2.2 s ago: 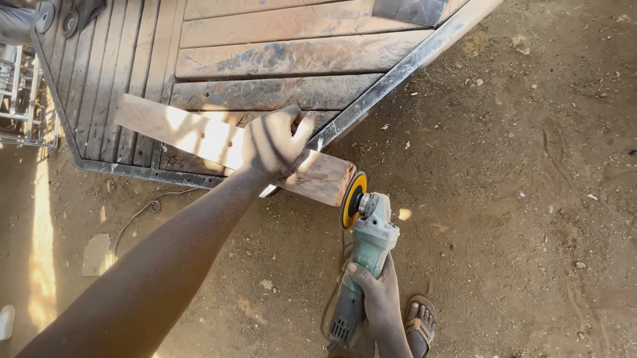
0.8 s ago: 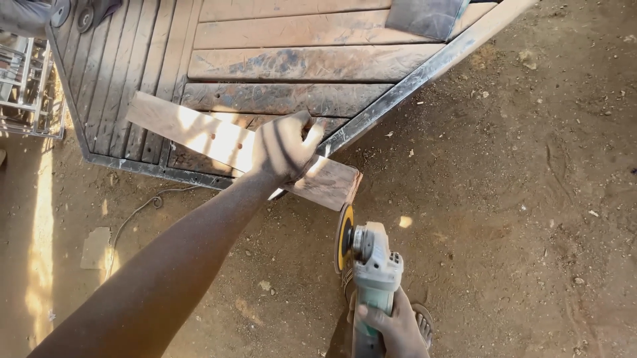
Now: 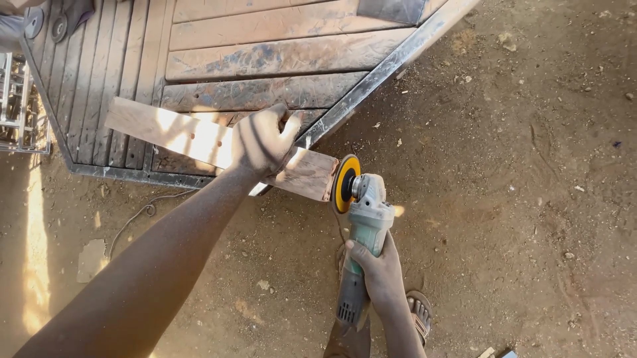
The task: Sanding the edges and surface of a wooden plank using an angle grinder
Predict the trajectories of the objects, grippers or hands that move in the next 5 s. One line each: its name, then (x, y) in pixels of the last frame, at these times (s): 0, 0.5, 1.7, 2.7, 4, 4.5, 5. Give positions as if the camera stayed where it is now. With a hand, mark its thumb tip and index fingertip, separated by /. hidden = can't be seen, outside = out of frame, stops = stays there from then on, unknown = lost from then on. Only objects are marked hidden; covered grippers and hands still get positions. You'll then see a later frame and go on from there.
angle grinder with yellow disc: (366, 234) (366, 227) (364, 221) (361, 265) (365, 220) (357, 231) (355, 245)
right hand: (346, 245)/(356, 232) (350, 237)/(359, 226) (346, 237)/(358, 220) (348, 278)/(352, 268) (353, 230)/(359, 219) (342, 247)/(351, 226) (339, 259)/(350, 242)

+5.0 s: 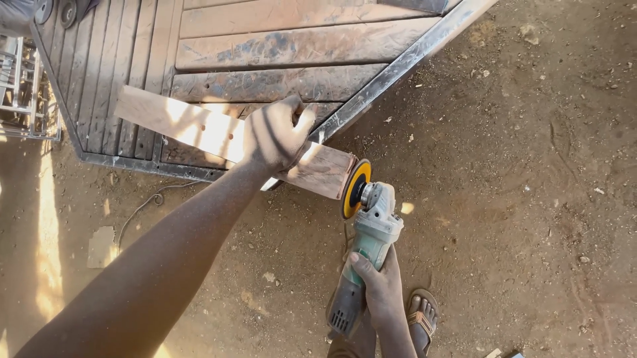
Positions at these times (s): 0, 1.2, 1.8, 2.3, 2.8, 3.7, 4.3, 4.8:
wooden plank: (235, 139) (218, 135) (217, 135) (219, 138) stops
angle grinder with yellow disc: (369, 244) (430, 194) (418, 168) (415, 178) (424, 170) (418, 154) (421, 163) (424, 172)
left hand: (312, 108)/(294, 127) (241, 86)/(232, 102) (245, 88)/(237, 104) (252, 90)/(238, 103) stops
right hand: (352, 257)/(363, 240) (409, 236)/(430, 198) (410, 209)/(429, 174) (414, 222)/(434, 179) (420, 220)/(440, 180) (412, 198)/(437, 169) (420, 214)/(441, 170) (427, 220)/(442, 158)

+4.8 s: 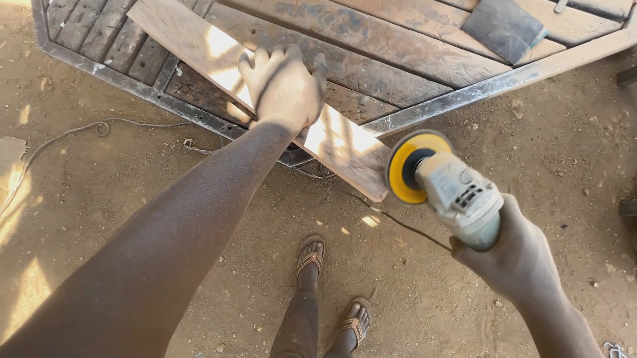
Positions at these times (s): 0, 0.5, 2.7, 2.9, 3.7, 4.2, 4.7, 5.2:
wooden plank: (264, 94) (271, 90) (291, 62) (283, 66) stops
angle grinder with yellow disc: (464, 202) (487, 196) (466, 291) (471, 270) (486, 169) (479, 168) (464, 176) (481, 170)
left hand: (319, 62)/(294, 65) (320, 61)/(295, 67) (371, 86)/(373, 87) (361, 39)/(328, 84) (346, 46)/(321, 76) (345, 46)/(317, 72) (346, 48)/(319, 73) (348, 47)/(321, 77)
right hand: (456, 246)/(483, 194) (467, 237)/(497, 210) (443, 307)/(463, 293) (444, 288)/(469, 264) (465, 200)/(488, 174) (461, 207)/(486, 182) (459, 218)/(486, 169) (468, 221)/(497, 176)

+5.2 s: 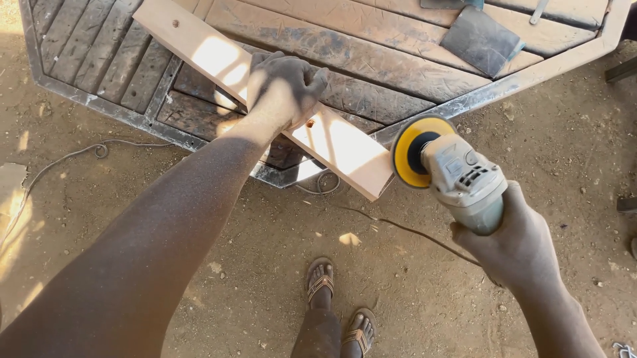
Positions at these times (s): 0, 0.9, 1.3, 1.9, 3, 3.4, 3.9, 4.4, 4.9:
wooden plank: (264, 95) (266, 93) (262, 95) (267, 94) (267, 93) (265, 92) (268, 93) (262, 83) (279, 82)
angle grinder with yellow disc: (466, 186) (478, 191) (446, 200) (457, 202) (429, 254) (418, 260) (449, 239) (438, 310) (442, 293)
left hand: (330, 71)/(305, 100) (325, 73)/(302, 98) (323, 74)/(302, 97) (327, 73)/(304, 98) (328, 70)/(308, 99) (328, 71)/(308, 99) (328, 70)/(302, 95) (364, 200)/(396, 143) (350, 86)/(324, 105)
right hand: (456, 237)/(482, 191) (465, 235)/(493, 207) (449, 244)/(470, 200) (457, 248)/(476, 202) (427, 296)/(434, 244) (419, 302)/(429, 240) (430, 278)/(443, 235) (421, 342)/(442, 301) (416, 319)/(444, 288)

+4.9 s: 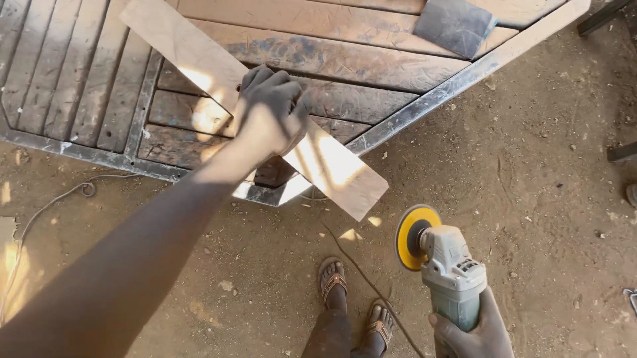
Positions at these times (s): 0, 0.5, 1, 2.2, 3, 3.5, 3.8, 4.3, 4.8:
wooden plank: (255, 105) (252, 116) (254, 116) (259, 124) stops
angle grinder with yellow disc: (454, 286) (447, 226) (442, 205) (441, 216) (463, 222) (433, 227) (429, 228) (443, 221) (469, 210)
left hand: (328, 99)/(304, 120) (304, 95)/(293, 111) stops
right hand: (433, 318)/(455, 280) (427, 263)/(459, 243) (424, 244)/(450, 220) (425, 259)/(460, 236) (442, 254)/(479, 244) (424, 266)/(456, 242) (426, 269)/(457, 236) (430, 268)/(460, 230) (452, 245)/(492, 235)

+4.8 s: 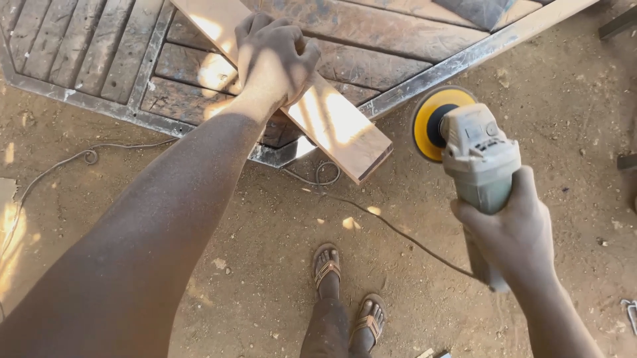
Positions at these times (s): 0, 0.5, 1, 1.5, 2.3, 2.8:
angle grinder with yellow disc: (479, 174) (434, 187) (452, 178) (428, 196) (448, 186) (432, 192)
right hand: (458, 208)/(501, 201) (423, 226)/(465, 209) (436, 224)/(475, 197) (433, 239)/(464, 200) (436, 231)/(470, 204) (424, 240)/(457, 209)

